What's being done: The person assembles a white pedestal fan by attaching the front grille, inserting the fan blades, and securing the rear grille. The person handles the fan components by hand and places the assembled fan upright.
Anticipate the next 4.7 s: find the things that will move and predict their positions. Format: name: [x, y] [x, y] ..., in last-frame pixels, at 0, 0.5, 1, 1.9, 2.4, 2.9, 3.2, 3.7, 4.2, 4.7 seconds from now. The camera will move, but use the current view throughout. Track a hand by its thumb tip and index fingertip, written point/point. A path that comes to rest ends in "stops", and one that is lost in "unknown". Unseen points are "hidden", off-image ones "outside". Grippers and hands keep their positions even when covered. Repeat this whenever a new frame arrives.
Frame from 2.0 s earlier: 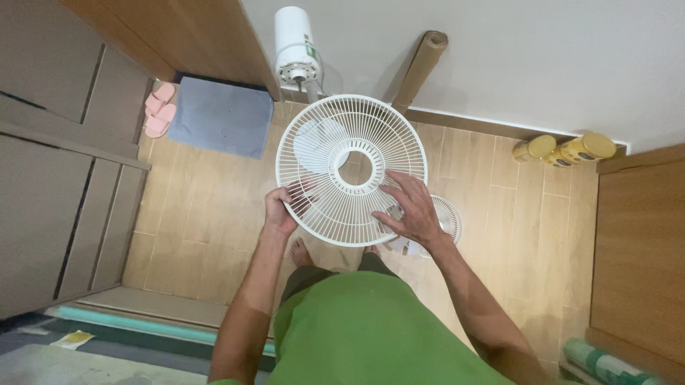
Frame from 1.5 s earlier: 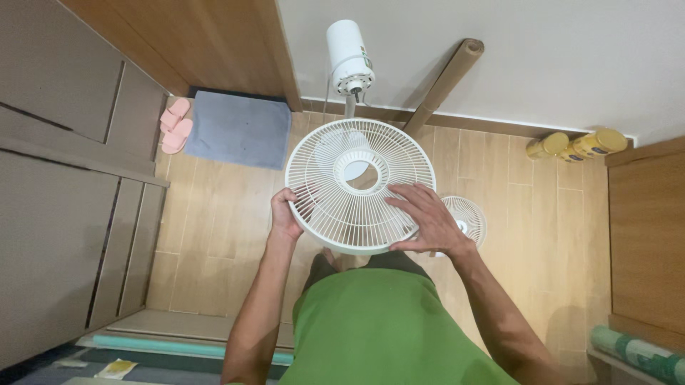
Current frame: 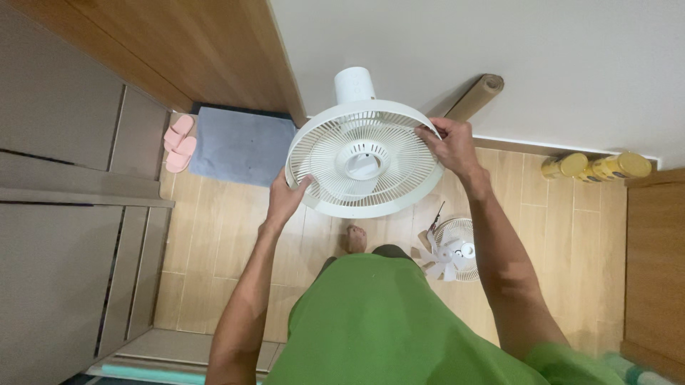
left hand: [308, 175]/[300, 165] [310, 185]/[311, 175] [308, 186]/[310, 175] [314, 137]/[316, 137] [314, 141]/[314, 156] [316, 159]/[325, 171] [318, 158]/[326, 171] [315, 160]/[319, 161] [316, 164]/[317, 162] [314, 157]/[317, 165]
right hand: [418, 132]/[418, 123] [434, 163]/[452, 165] [380, 170]/[373, 166] [366, 166]/[360, 161] [364, 154]/[352, 151] [360, 153]/[351, 152] [365, 163]/[362, 162] [342, 163]/[355, 153] [335, 159]/[354, 144] [352, 158]/[363, 153]

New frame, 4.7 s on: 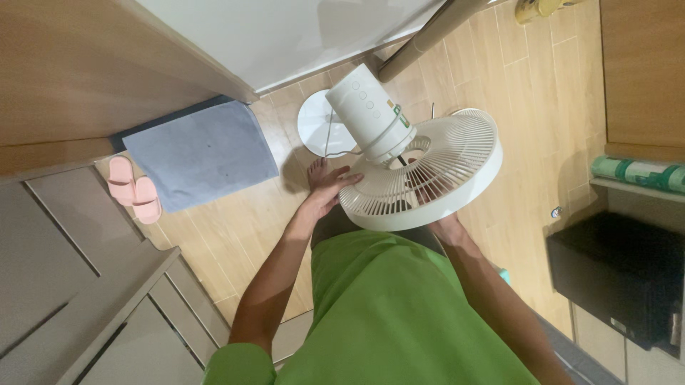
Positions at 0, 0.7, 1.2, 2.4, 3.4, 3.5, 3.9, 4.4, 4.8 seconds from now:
white rear fan grille: [420, 170] [418, 169] [418, 167] [414, 167] [410, 166] [411, 164] [407, 160] stops
left hand: [359, 178]/[350, 169] [357, 178]/[358, 180] [357, 179]/[359, 183] [376, 107]/[347, 83] [376, 108]/[348, 85] [376, 108]/[346, 84] [386, 135]/[329, 102] [370, 151]/[357, 138] [331, 182]/[330, 178]
right hand: [424, 183]/[421, 161] [426, 167]/[414, 159] [422, 163]/[417, 153] [419, 165]/[421, 155] [407, 167]/[397, 155] [407, 165]/[397, 154] [416, 158]/[410, 146] [444, 166]/[437, 150] [470, 189]/[460, 169]

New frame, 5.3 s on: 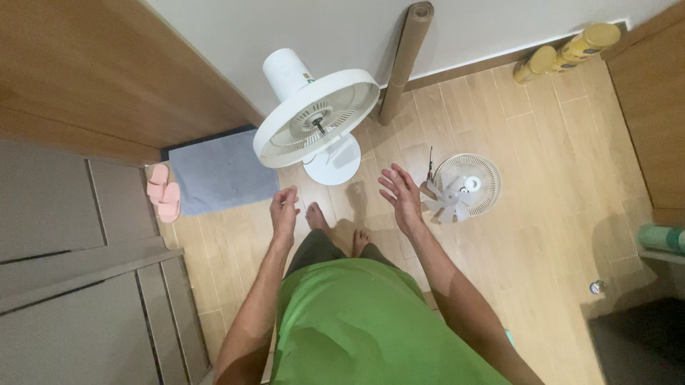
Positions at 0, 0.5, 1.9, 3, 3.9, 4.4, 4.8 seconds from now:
white plastic locking ring: [472, 184] [472, 184] [472, 184] [472, 184] [485, 195] [489, 222] [479, 220]
left hand: [292, 190]/[294, 192] [331, 201]/[333, 202] [495, 247]/[489, 244] [450, 204]/[445, 205] [447, 205]/[442, 205] [494, 205]/[493, 209] [490, 209]/[488, 207]
right hand: [395, 174]/[393, 166] [409, 196]/[408, 186] [572, 263]/[561, 260] [482, 214]/[486, 216] [491, 191]/[495, 192] [512, 218]/[508, 214] [507, 220]/[512, 206]

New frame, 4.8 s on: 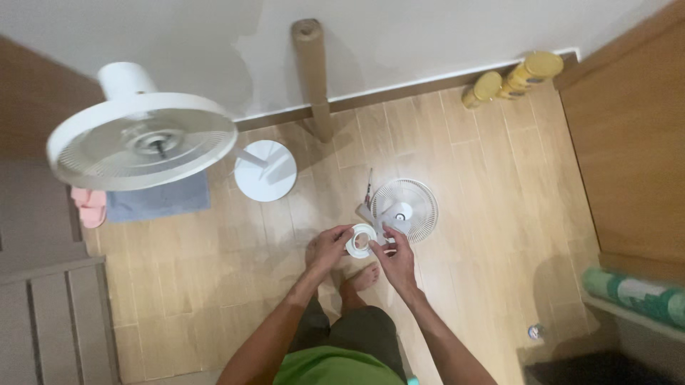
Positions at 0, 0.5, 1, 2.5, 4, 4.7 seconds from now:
white rear fan grille: [147, 141] [147, 141] [147, 141] [136, 120] [126, 119] [126, 118]
white plastic locking ring: [361, 241] [261, 238] [179, 240] [143, 143] [158, 143] [152, 141]
left hand: [353, 229]/[357, 226] [254, 230]/[262, 221] [170, 246]/[177, 232] [75, 124]/[62, 98] [63, 121]/[54, 97] [64, 123]/[54, 96]
right hand: [372, 244]/[384, 227] [257, 253]/[270, 227] [180, 253]/[195, 230] [134, 145]/[149, 126] [162, 128]/[170, 136] [152, 132]/[165, 132]

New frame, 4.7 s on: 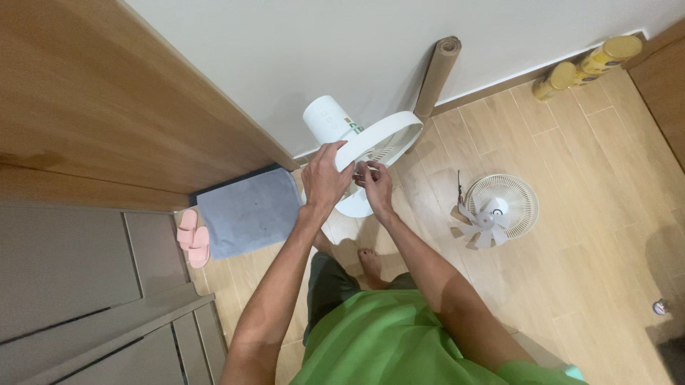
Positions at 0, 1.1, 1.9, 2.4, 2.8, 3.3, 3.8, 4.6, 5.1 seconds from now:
right hand: [365, 164]/[364, 163] [369, 164]/[365, 165] [367, 162]/[365, 166] [353, 168]/[369, 159] [357, 162]/[366, 162] [356, 175]/[371, 163] [354, 174]/[367, 160] [356, 169]/[367, 163] [355, 168]/[367, 168]

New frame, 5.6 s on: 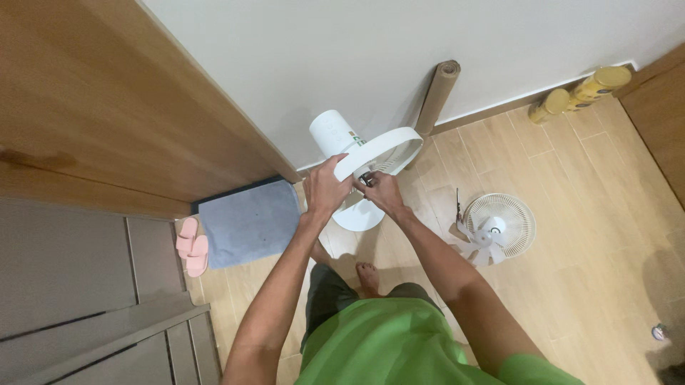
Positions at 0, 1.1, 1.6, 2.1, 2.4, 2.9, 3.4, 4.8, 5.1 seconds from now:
white rear fan grille: [371, 160] [362, 181] stops
translucent fan blade: [481, 240] [481, 240] [481, 240] [481, 240] [481, 240] [481, 240] [481, 240] [572, 250] [621, 237]
left hand: [349, 171]/[344, 153] [352, 246]/[343, 241] [399, 297]/[393, 289] [473, 323]/[463, 314] [530, 310]/[519, 303] [547, 280]/[539, 279] [490, 263]/[485, 264] [519, 241]/[515, 240] [611, 232]/[604, 228]
right hand: [353, 181]/[363, 184] [413, 235]/[414, 230] [457, 297]/[455, 291] [529, 334]/[524, 330] [586, 319]/[578, 315] [581, 273]/[573, 272] [516, 255]/[515, 254] [592, 244]/[573, 236] [678, 239]/[629, 223]

